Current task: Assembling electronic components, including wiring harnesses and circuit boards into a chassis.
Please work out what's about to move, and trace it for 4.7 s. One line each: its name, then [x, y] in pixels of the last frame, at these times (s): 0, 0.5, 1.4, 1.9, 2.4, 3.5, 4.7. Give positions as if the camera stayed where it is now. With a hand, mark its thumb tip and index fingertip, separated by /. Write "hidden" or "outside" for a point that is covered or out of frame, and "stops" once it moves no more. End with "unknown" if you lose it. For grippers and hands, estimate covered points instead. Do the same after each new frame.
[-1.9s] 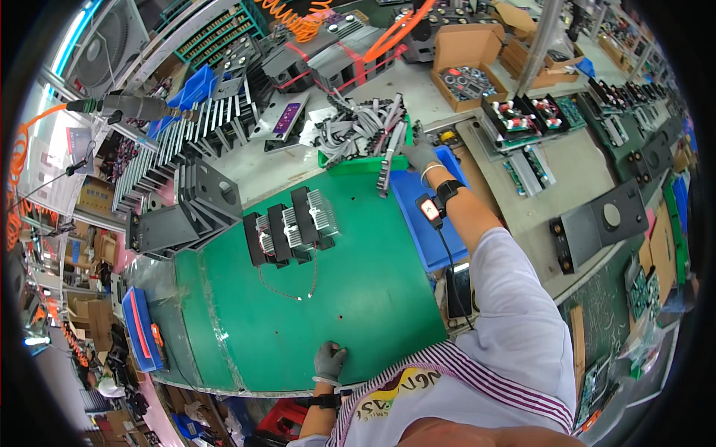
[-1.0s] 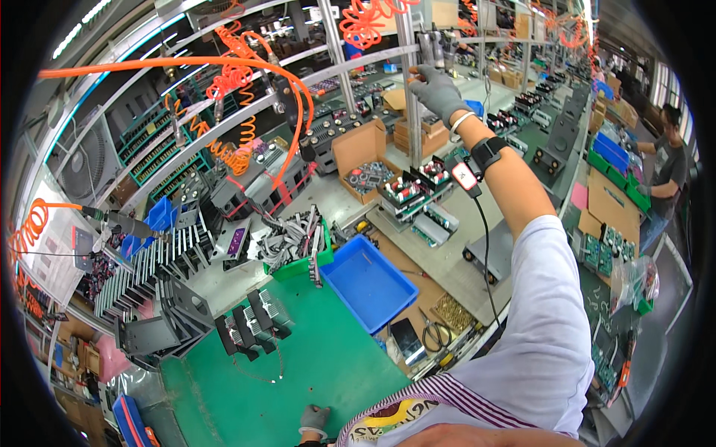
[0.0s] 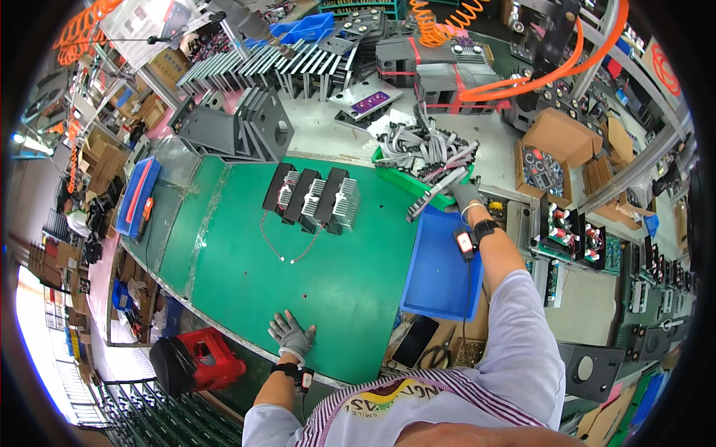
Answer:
green plastic basket of ribbon cables: [423, 165] [456, 219] [317, 306] [308, 310] stops
black scissors: [439, 352] [439, 352] [439, 352] [439, 352] [439, 352] [436, 350] outside
bundle of grey ribbon cables: hidden hidden [472, 203] [476, 193] [494, 207] [285, 419] outside
right hand: [443, 194]/[447, 186] [498, 252]/[494, 251] [402, 287]/[415, 275] [474, 198]/[482, 200] [513, 203]/[514, 191] [430, 356]/[437, 351] outside

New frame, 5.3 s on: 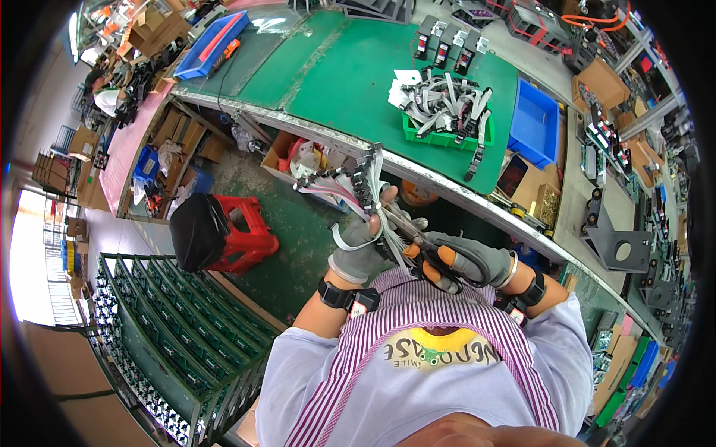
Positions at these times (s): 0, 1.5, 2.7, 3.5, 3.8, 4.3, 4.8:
black scissors: [436, 248] [445, 240] [411, 206] [440, 259] [441, 259] [427, 276] [489, 246]
bundle of grey ribbon cables: [375, 212] [408, 222] [396, 247] [380, 223] [382, 226] [397, 234] [374, 227]
left hand: [376, 222]/[396, 190] [404, 223]/[414, 211] [401, 244]/[412, 231] [377, 217]/[378, 205] [379, 217]/[383, 211] [379, 224]/[392, 223] [356, 212]/[360, 223]
right hand: [441, 253]/[415, 246] [441, 248]/[435, 226] [396, 223]/[398, 189] [434, 276]/[429, 263] [428, 274]/[434, 237] [416, 284]/[415, 252] [480, 251]/[490, 236]

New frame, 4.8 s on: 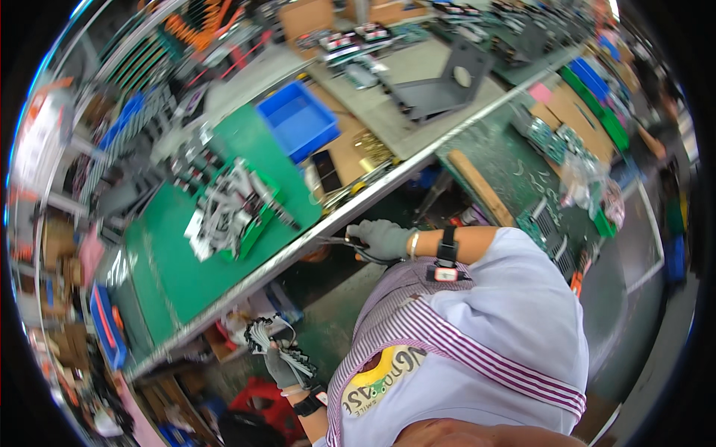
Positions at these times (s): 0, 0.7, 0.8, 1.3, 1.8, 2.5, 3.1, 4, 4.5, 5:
black scissors: [360, 246] [400, 143] [399, 144] [402, 145] [418, 133] [422, 125] [495, 174] stops
clear plastic bag with a few red parts: [582, 181] [582, 181] [582, 181] [582, 181] [582, 181] [582, 181] [582, 181] [539, 122] [509, 118] [509, 118]
orange electric screwdriver: [580, 277] [580, 277] [580, 277] [580, 277] [580, 277] [580, 277] [580, 277] [580, 277] [580, 275] [581, 295]
bundle of grey ribbon cables: [277, 346] [327, 176] [331, 162] [324, 143] [322, 137] [322, 132] [422, 139] [488, 134] [566, 146] [600, 222]
left hand: [268, 344]/[281, 344] [305, 180]/[309, 189] [311, 167]/[315, 176] [309, 146]/[309, 155] [311, 138]/[312, 144] [312, 132]/[311, 142] [402, 142]/[401, 147] [468, 139]/[463, 141] [553, 151]/[547, 154] [589, 227]/[596, 216]
right hand: [358, 258]/[353, 238] [385, 152]/[383, 145] [382, 153]/[381, 147] [386, 156]/[384, 148] [401, 144]/[399, 137] [411, 132]/[409, 126] [505, 161]/[506, 159] [553, 143]/[552, 135] [577, 259]/[583, 260] [575, 291]/[584, 291]

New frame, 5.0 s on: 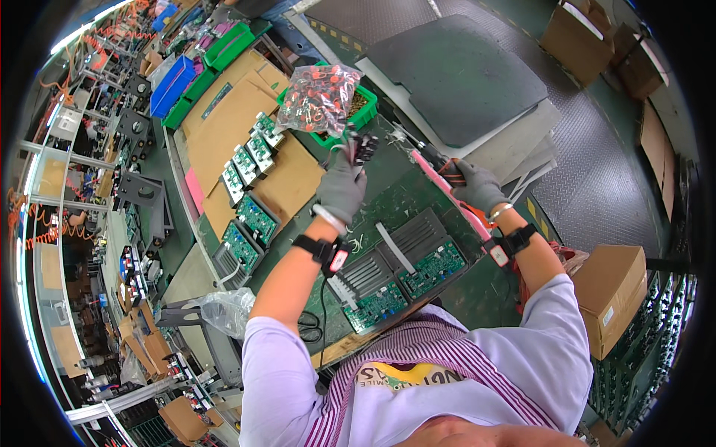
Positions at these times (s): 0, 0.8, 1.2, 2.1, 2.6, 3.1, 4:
black scissors: [307, 326] [307, 326] [307, 326] [307, 326] [307, 326] [307, 326] [298, 433]
orange electric screwdriver: [464, 196] [467, 241] [466, 236] hidden hidden hidden hidden
bundle of grey ribbon cables: [354, 154] [370, 151] [360, 159] stops
left hand: [363, 174]/[344, 154] [379, 178]/[370, 157] [315, 253]/[307, 240] outside outside outside outside
right hand: [455, 191]/[456, 164] [453, 228]/[460, 202] [460, 213]/[464, 187] [308, 385]/[293, 385] [323, 424]/[320, 422] [298, 395]/[292, 391] outside/[288, 433]

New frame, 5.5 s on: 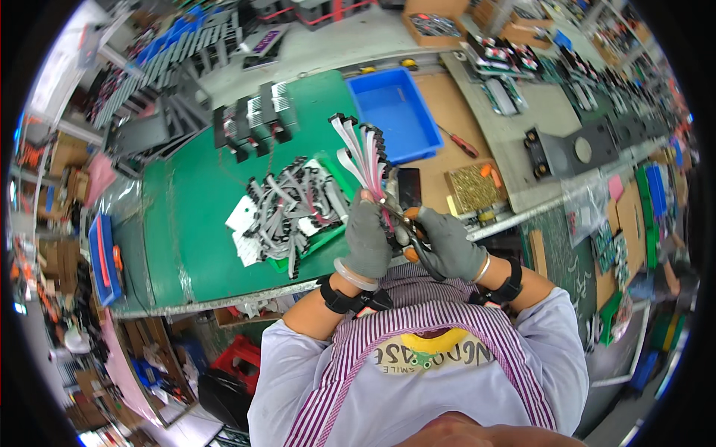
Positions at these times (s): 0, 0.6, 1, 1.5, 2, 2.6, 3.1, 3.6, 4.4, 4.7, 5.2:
black scissors: [412, 235] [558, 333] [554, 395] [544, 409] [562, 351] [542, 309] [550, 311] [577, 322] [542, 396] [533, 414] [563, 371]
bundle of grey and pink ribbon cables: [375, 184] [472, 277] [588, 334] [591, 323] hidden hidden hidden hidden hidden hidden hidden
bundle of grey and pink ribbon cables: [349, 229] [349, 229] [349, 229] [349, 229] [349, 229] [376, 224] [542, 261] [568, 272] [596, 335] [593, 332] hidden
left hand: [364, 191]/[387, 199] [465, 283]/[469, 276] [583, 329]/[585, 322] [579, 323]/[587, 318] [450, 212]/[441, 202] [375, 207]/[375, 215] [529, 281]/[533, 262] [558, 289]/[556, 279] [587, 328]/[590, 321] [584, 328]/[593, 324] [563, 265]/[569, 255]
right hand: [406, 251]/[410, 218] [530, 333]/[541, 316] [542, 387]/[547, 384] [531, 401]/[536, 400] [556, 347]/[561, 332] [526, 318]/[528, 288] [529, 320]/[525, 289] [548, 327]/[555, 297] [528, 388]/[538, 381] [523, 406]/[528, 406] [549, 367]/[555, 357]

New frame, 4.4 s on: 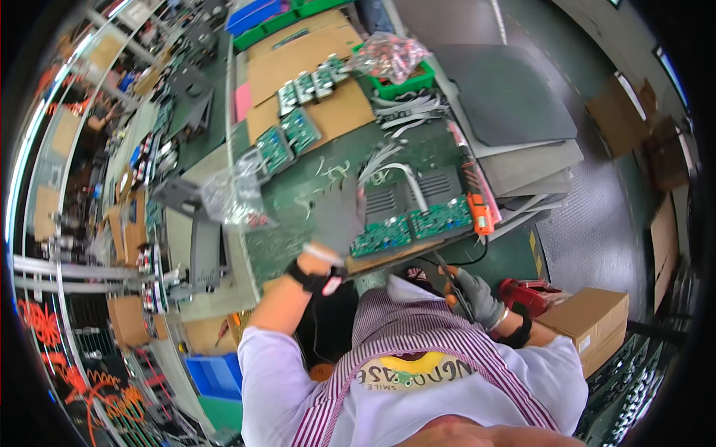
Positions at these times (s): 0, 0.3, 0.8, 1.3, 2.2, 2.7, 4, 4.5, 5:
black scissors: [456, 291] [500, 272] [431, 239] [325, 338] [266, 409] [285, 392] [490, 253] [518, 249] [466, 230]
bundle of grey and pink ribbon cables: [369, 177] [405, 113] hidden hidden hidden hidden hidden hidden hidden
bundle of grey ribbon cables: hidden hidden hidden [274, 444] [242, 432] [244, 400] [368, 286] [409, 121] hidden
left hand: [360, 197]/[350, 191] [402, 130]/[395, 113] [285, 256]/[273, 248] [277, 437]/[280, 439] [245, 438]/[236, 419] [250, 410]/[247, 385] [361, 298]/[364, 269] [400, 127]/[399, 111] [303, 213]/[298, 216]
right hand: [444, 301]/[444, 270] [489, 276]/[497, 253] [424, 255]/[416, 232] [321, 349]/[315, 330] [276, 422]/[264, 406] [297, 405]/[281, 385] [476, 261]/[486, 236] [513, 243]/[516, 228] [460, 219]/[452, 208]

